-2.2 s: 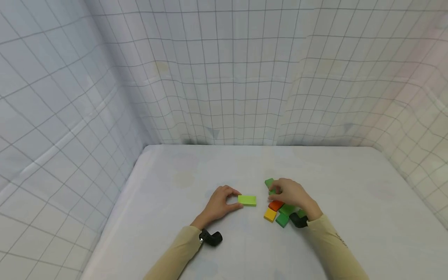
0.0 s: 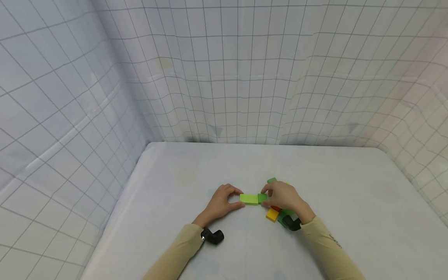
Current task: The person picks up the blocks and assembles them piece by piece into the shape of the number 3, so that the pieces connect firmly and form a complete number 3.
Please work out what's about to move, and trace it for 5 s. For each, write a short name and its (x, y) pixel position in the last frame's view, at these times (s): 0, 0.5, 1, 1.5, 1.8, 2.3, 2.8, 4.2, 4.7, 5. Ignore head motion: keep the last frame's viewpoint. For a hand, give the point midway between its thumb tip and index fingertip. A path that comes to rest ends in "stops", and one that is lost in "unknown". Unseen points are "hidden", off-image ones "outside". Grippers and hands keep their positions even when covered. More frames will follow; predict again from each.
green square block: (272, 180) (272, 182) (272, 182) (267, 185) (266, 187) stops
right hand: (254, 199) (266, 183) (266, 183) (261, 186) (260, 188) (260, 190) (259, 191) (270, 207) (263, 218) (260, 216)

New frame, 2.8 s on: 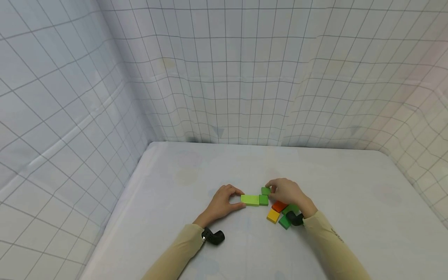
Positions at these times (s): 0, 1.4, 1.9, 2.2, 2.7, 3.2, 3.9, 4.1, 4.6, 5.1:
yellow square block: (273, 216) (273, 216) (272, 216) (269, 215) (269, 214) (268, 211) stops
right hand: (260, 193) (272, 208) (264, 220) (261, 218) (263, 215) (263, 213) (263, 210) (263, 210) (273, 214) (279, 227)

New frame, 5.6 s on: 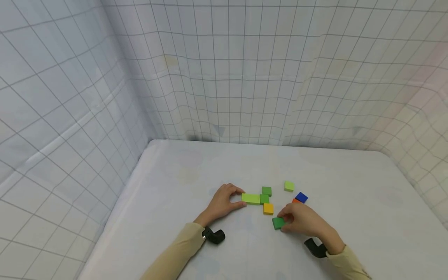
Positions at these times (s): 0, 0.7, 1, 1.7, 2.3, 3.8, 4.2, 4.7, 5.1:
long red-orange block: (296, 201) (296, 201) (296, 201) (296, 201) (296, 201) (295, 224) (295, 232) (281, 249) (259, 247)
right hand: (272, 224) (266, 224) (266, 224) (268, 217) (295, 218) (284, 225) (287, 229) (277, 250) (254, 251)

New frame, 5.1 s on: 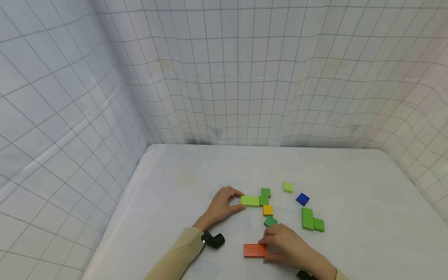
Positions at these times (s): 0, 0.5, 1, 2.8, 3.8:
long red-orange block: (255, 250) (250, 240) (250, 231) (254, 225) (255, 226)
right hand: (254, 254) (251, 243) (250, 234) (254, 229) (255, 229)

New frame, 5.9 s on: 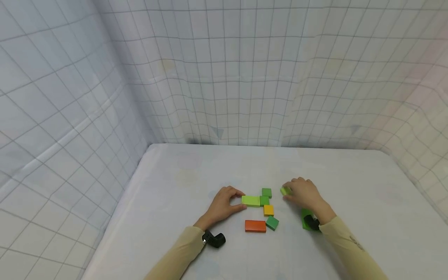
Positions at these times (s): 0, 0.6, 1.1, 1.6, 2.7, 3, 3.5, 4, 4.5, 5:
lime-green square block: (286, 191) (289, 225) (273, 250) (251, 251) (236, 238) (235, 233) (235, 227) (236, 225) (237, 223) (238, 222)
right hand: (276, 194) (281, 227) (266, 253) (246, 255) (232, 242) (231, 236) (231, 231) (232, 229) (232, 227) (234, 226)

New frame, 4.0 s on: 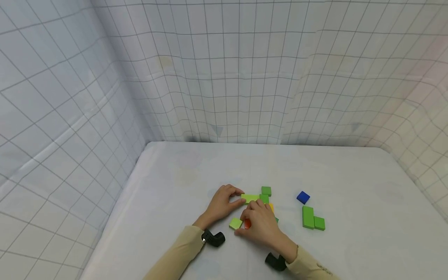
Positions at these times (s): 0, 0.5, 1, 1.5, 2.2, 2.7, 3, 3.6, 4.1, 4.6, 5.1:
blue square block: (303, 198) (303, 198) (303, 198) (303, 198) (303, 198) (303, 198) (302, 197) (300, 195) (287, 191) (284, 186) (275, 179)
right hand: (231, 228) (231, 226) (233, 225) (233, 225) (233, 225) (247, 210) (280, 193) (292, 198) (280, 193) (278, 190) (270, 180)

